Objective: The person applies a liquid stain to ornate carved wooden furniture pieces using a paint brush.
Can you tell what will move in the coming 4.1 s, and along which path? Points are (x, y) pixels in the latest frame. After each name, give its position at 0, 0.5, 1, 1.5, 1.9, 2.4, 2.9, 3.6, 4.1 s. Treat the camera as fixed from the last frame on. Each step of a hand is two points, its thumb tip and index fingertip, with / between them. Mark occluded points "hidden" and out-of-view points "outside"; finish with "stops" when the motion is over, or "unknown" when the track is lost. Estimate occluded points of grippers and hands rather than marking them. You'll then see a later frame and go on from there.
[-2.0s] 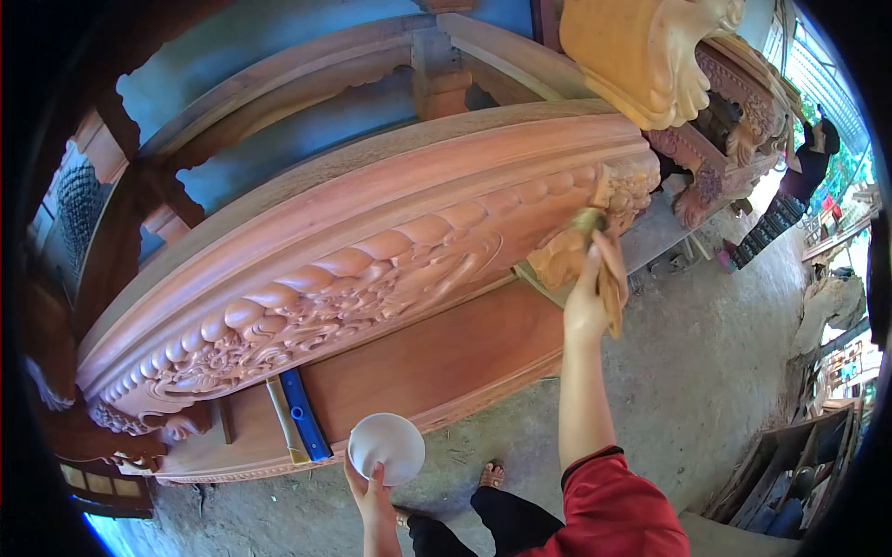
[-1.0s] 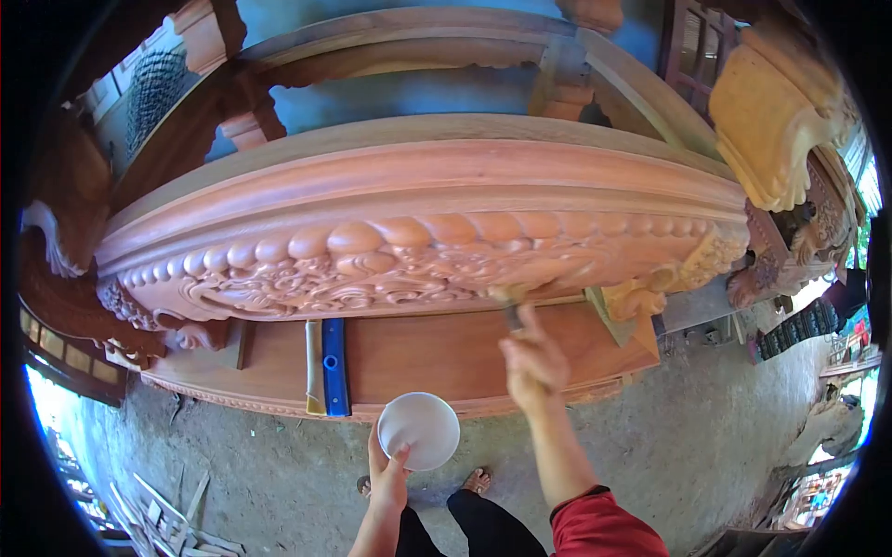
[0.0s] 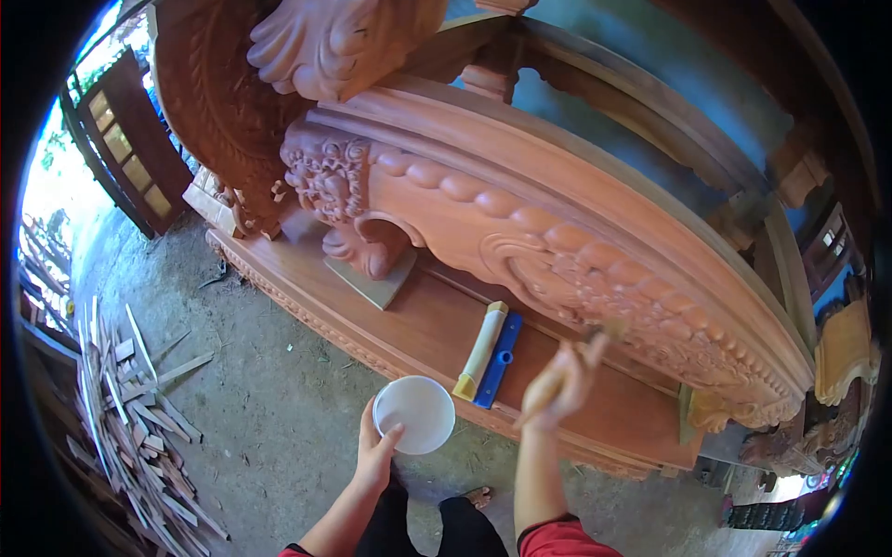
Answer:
white plastic cup: (414, 415) (376, 380) (377, 389) (387, 447) (417, 377) (566, 371) (625, 379) (644, 375) (619, 362)
wooden-handled paint brush: (569, 366) (599, 382) (427, 372) (452, 471) hidden hidden hidden hidden hidden
left hand: (401, 429)/(378, 400) (359, 389)/(347, 365) (361, 397)/(344, 364) (358, 453)/(358, 403) (389, 396)/(374, 344) (551, 387)/(524, 332) (615, 389)/(597, 335) (641, 387)/(612, 327) (602, 375)/(586, 337)
right hand: (570, 358)/(571, 349) (594, 365)/(602, 360) (412, 372)/(413, 356) (417, 477)/(415, 440) unknown

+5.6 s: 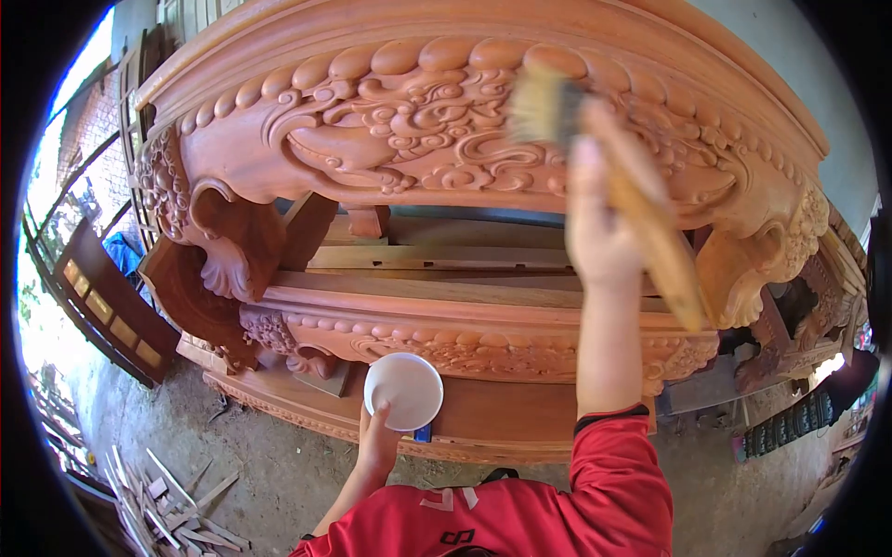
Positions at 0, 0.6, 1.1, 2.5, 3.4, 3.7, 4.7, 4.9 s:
white plastic cup: (404, 391) (394, 391) (391, 389) (295, 403) (270, 418) (305, 455) (198, 442) (170, 438)
wooden-handled paint brush: (609, 174) (610, 157) (565, 166) (222, 248) (221, 312) (305, 444) (194, 413) (181, 399)
left hand: (385, 404)/(383, 385) (375, 404)/(377, 388) (371, 403)/(372, 386) (273, 405)/(286, 380) (253, 428)/(257, 411) (296, 461)/(284, 442) (188, 443)/(190, 437) (161, 440)/(165, 441)
right hand: (583, 153)/(593, 117) (598, 143)/(615, 106) (565, 174)/(565, 136) (227, 245)/(209, 214) (213, 315)/(205, 297) (299, 452)/(294, 444) (190, 414)/(191, 407) (178, 398)/(179, 388)

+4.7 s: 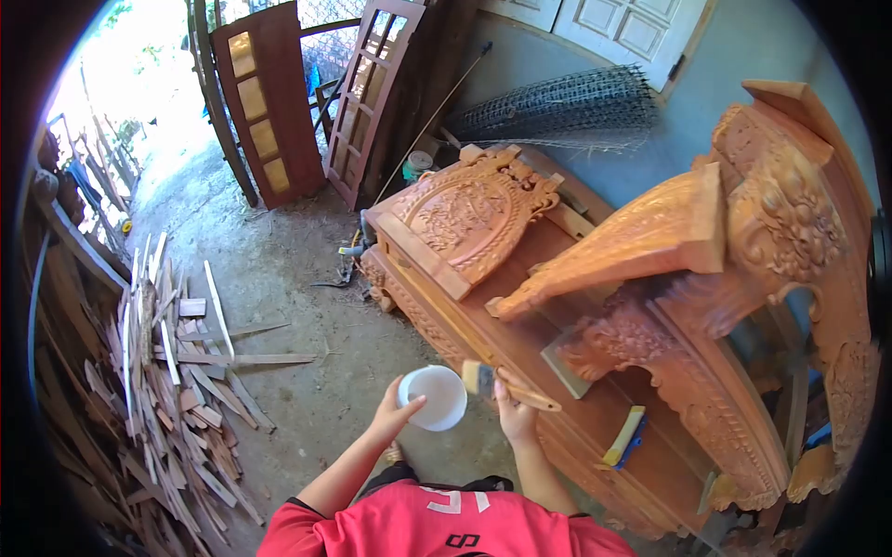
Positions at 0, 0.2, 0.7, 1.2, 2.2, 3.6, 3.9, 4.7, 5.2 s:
white plastic cup: (433, 398) (358, 359) (386, 299) (420, 214) (461, 178) (453, 177) stops
wooden-handled paint brush: (507, 387) (473, 349) (460, 269) (495, 203) (502, 214) (508, 221) (557, 186) (535, 176) (546, 172)
left hand: (423, 399)/(404, 376) (346, 360)/(334, 351) (369, 294)/(363, 291) (409, 206)/(401, 209) (456, 167)/(454, 173) (447, 166)/(445, 171) (449, 170)/(443, 176) (445, 172)/(439, 179) (447, 173)/(439, 182)
right hand: (498, 386)/(499, 374) (469, 344)/(474, 330) (452, 269)/(454, 262) (495, 200)/(497, 193) (499, 211)/(504, 211) (499, 219)/(502, 215) (551, 184)/(556, 182) (537, 178)/(536, 173) (542, 169)/(545, 167)

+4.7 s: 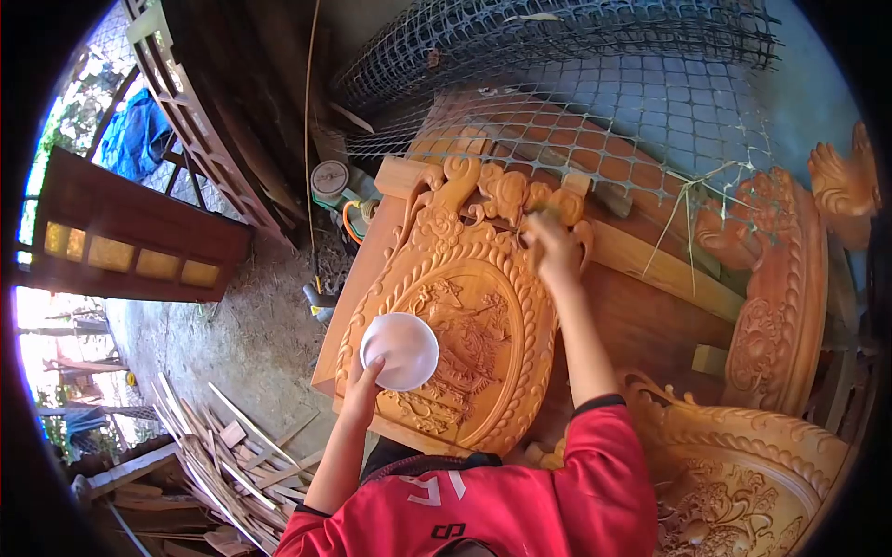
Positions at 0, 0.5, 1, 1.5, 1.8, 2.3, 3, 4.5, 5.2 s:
white plastic cup: (400, 351) (402, 355) (401, 350) (396, 351) (392, 351) (395, 350) (378, 365) (365, 440) (329, 416)
wooden-handled paint brush: (545, 227) (566, 214) (549, 220) (447, 231) (490, 188) (439, 194) (445, 234) (379, 481) (457, 436)
left hand: (377, 357)/(372, 340) (381, 361)/(375, 343) (378, 359)/(374, 342) (376, 358)/(370, 339) (371, 356)/(367, 339) (376, 357)/(368, 337) (369, 379)/(345, 358) (349, 441)/(332, 406) (317, 419)/(301, 391)
right hand: (550, 231)/(543, 217) (557, 210)/(561, 198) (539, 209)/(547, 209) (438, 233)/(441, 218) (479, 189)/(484, 176) (429, 202)/(432, 192) (433, 243)/(430, 220) (367, 483)/(365, 463) (441, 439)/(455, 422)

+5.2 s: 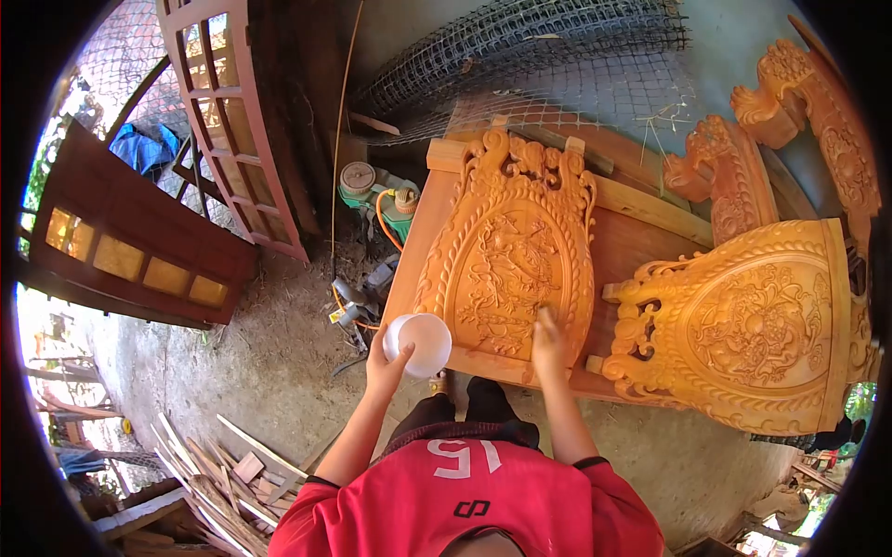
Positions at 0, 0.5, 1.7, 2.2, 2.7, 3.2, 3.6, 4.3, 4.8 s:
white plastic cup: (418, 344) (423, 332) (443, 394) (415, 419) (376, 380) (361, 332) (360, 306) (364, 294) (369, 288)
wooden-handled paint brush: (546, 322) (516, 358) (562, 387) (555, 392) (450, 365) (479, 361) (434, 341) (448, 314) (447, 304)
left hand: (409, 346)/(385, 327) (414, 332)/(395, 314) (435, 397)/(417, 364) (408, 423)/(387, 390) (364, 383)/(348, 354) (348, 329)/(341, 311) (347, 303)/(340, 286) (350, 290)/(344, 274) (355, 284)/(349, 269)
right hand: (534, 327)/(540, 313) (511, 357)/(510, 345) (554, 399)/(567, 380) (547, 395)/(552, 379) (451, 368)/(454, 349) (477, 364)/(490, 346) (431, 340)/(436, 333) (444, 314)/(453, 301) (445, 305)/(449, 292)

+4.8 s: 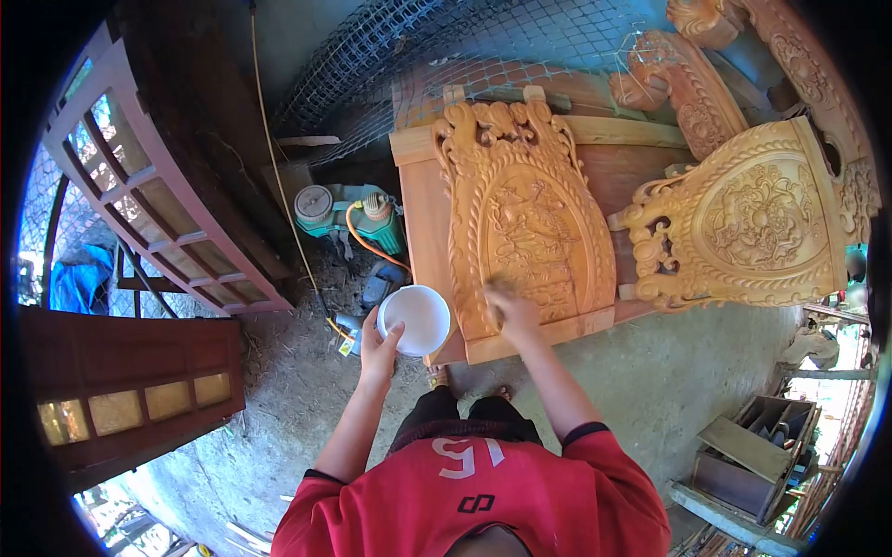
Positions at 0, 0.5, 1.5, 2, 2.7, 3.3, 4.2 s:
white plastic cup: (414, 320) (406, 319) (448, 325) (461, 331) (472, 336) (481, 327) (491, 312)
wooden-handled paint brush: (496, 299) (546, 261) (499, 299) (485, 161) (499, 161) (530, 225) (549, 180)
left hand: (401, 325)/(378, 310) (392, 324)/(370, 311) (435, 332)/(410, 311) (437, 346)/(426, 344) (449, 348)/(442, 346) (456, 337)/(448, 335) (473, 317)/(452, 317)
right hand: (495, 302)/(492, 288) (541, 268)/(538, 251) (486, 308)/(475, 300) (483, 171)/(469, 157) (497, 168)/(489, 161) (524, 226)/(515, 223) (545, 185)/(537, 175)

